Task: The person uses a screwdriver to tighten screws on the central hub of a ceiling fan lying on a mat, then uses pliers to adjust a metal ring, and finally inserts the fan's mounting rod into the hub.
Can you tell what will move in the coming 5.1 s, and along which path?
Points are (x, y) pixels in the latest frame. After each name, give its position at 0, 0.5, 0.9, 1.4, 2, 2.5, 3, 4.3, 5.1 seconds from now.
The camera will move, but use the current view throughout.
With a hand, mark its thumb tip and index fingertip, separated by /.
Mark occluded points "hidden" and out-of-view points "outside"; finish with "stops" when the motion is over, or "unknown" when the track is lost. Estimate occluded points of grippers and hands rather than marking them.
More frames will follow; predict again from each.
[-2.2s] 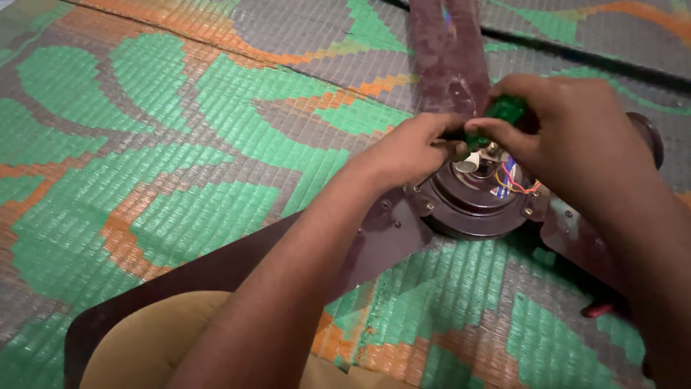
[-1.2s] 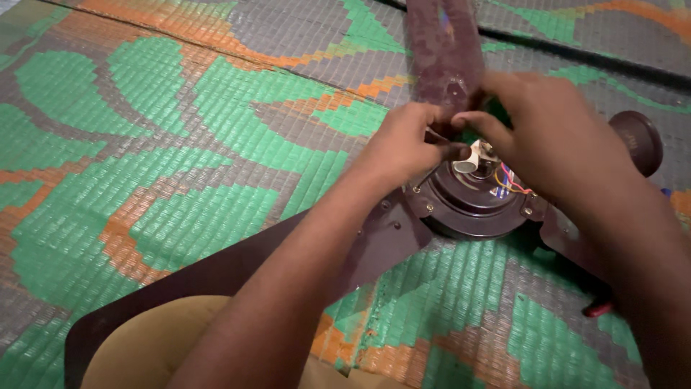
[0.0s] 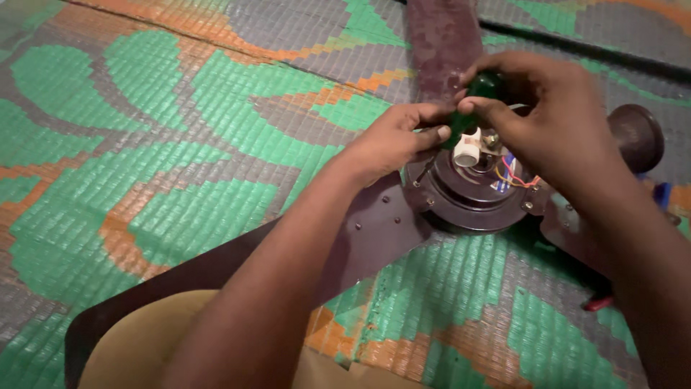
green-handled screwdriver: (455, 134) (451, 133) (450, 130) (457, 140) (456, 133) (451, 134) (451, 137) (458, 136) (466, 141)
left hand: (447, 134)/(465, 120) (462, 155)/(456, 131) (451, 146)/(445, 135) (446, 150)/(458, 139) (462, 150)/(453, 127) (454, 147)/(446, 132) (455, 153)/(459, 135) (460, 154)/(451, 124) (456, 162)/(461, 133)
right hand: (466, 109)/(468, 82) (453, 101)/(485, 89) (453, 123)/(460, 81) (458, 115)/(502, 108) (454, 112)/(503, 108) (459, 117)/(478, 105) (452, 117)/(501, 117) (455, 112)/(507, 116) (453, 109)/(511, 121)

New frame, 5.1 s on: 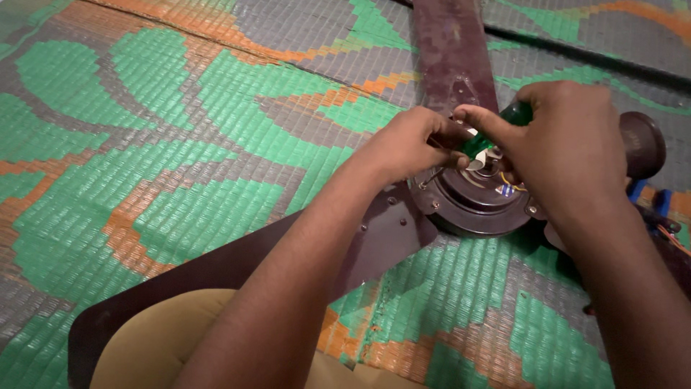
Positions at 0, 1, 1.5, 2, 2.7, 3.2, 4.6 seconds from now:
left hand: (463, 166)/(468, 137) (458, 158)/(465, 134) (452, 155)/(464, 132) (464, 158)/(458, 131) (463, 156)/(467, 136) (461, 156)/(467, 139) (469, 160)/(457, 123)
right hand: (464, 113)/(522, 127) (467, 119)/(507, 115) (481, 115)/(491, 99) (466, 117)/(518, 110) (481, 134)/(492, 112) (468, 130)/(502, 114) (474, 125)/(530, 128)

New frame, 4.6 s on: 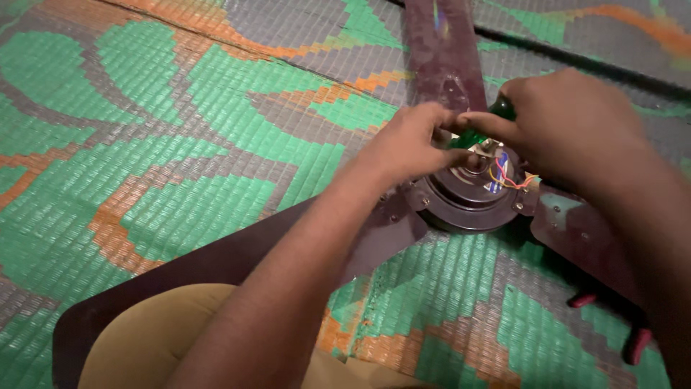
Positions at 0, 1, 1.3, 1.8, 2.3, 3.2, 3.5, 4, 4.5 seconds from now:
left hand: (464, 159)/(453, 123) (459, 160)/(461, 140) (453, 157)/(459, 140) (459, 163)/(455, 136) (457, 164)/(464, 144) (453, 161)/(468, 141) (452, 160)/(461, 143) (456, 164)/(453, 133) (461, 165)/(466, 136)
right hand: (471, 125)/(524, 129) (475, 133)/(489, 110) (462, 128)/(499, 115) (456, 121)/(505, 126) (466, 138)/(498, 127) (463, 134)/(491, 116) (462, 131)/(503, 119) (454, 116)/(511, 126) (471, 132)/(481, 108)

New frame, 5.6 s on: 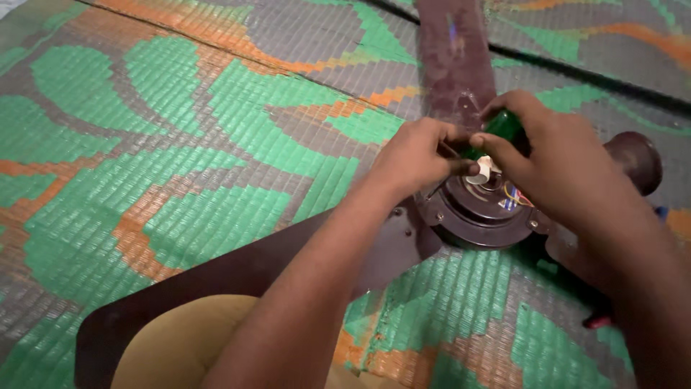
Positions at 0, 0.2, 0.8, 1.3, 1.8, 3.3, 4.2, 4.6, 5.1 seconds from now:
left hand: (471, 171)/(472, 145) (471, 173)/(475, 148) (462, 170)/(472, 145) (470, 178)/(471, 146) (477, 173)/(486, 142) (465, 174)/(470, 143) (458, 176)/(469, 149) (456, 173)/(467, 148) (455, 164)/(468, 140)
right hand: (474, 141)/(491, 118) (485, 145)/(489, 120) (480, 142)/(512, 129) (471, 121)/(518, 137) (503, 148)/(497, 126) (457, 123)/(512, 136) (472, 148)/(488, 131) (476, 140)/(500, 137) (469, 138)/(481, 111)

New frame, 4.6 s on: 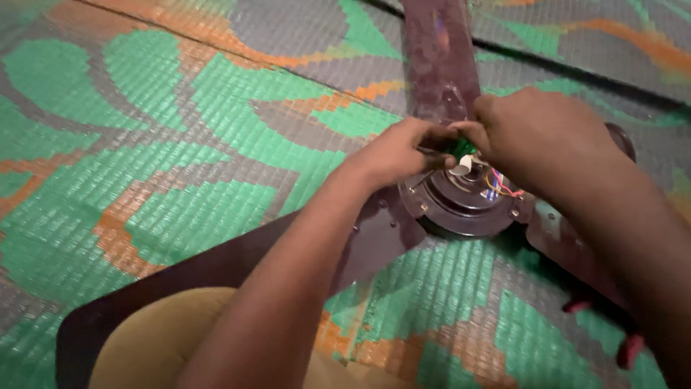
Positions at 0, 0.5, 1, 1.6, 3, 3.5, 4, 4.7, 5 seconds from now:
right hand: (469, 133)/(493, 130) (463, 130)/(474, 103) (462, 122)/(473, 102) (458, 118)/(499, 123) (466, 139)/(500, 132) (456, 150)/(470, 121) (470, 153)/(498, 158) (456, 150)/(461, 125) (456, 145)/(459, 126)

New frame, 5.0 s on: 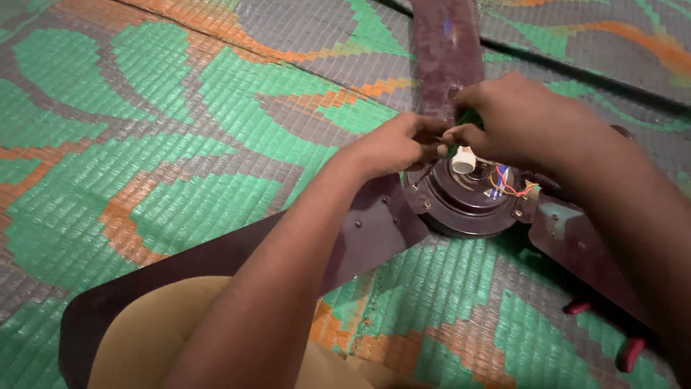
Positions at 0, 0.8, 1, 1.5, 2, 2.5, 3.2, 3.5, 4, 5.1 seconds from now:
green-handled screwdriver: (451, 148) (449, 149) (449, 152) (448, 152) (447, 151) (517, 122) (559, 144) (577, 151) (588, 148) (542, 167)
brown three-blade ceiling fan: (473, 185) (473, 185) (473, 185) (473, 185) (473, 185) (473, 185) (478, 182) (482, 182) (467, 192) (487, 180)
left hand: (446, 152)/(461, 138) (439, 155)/(457, 143) (439, 157)/(455, 148) (436, 158)/(451, 148) (441, 155)/(460, 143) (440, 162)/(447, 133) (434, 236)/(415, 158) (433, 237)/(416, 157) (402, 235)/(407, 161) (504, 149)/(490, 139)
right hand: (458, 139)/(462, 120) (450, 138)/(478, 126) (448, 136)/(480, 129) (443, 136)/(485, 120) (442, 139)/(477, 127) (540, 116)/(556, 89) (587, 176)/(568, 178) (605, 183)/(587, 183) (613, 183)/(591, 177) (541, 207)/(544, 192)

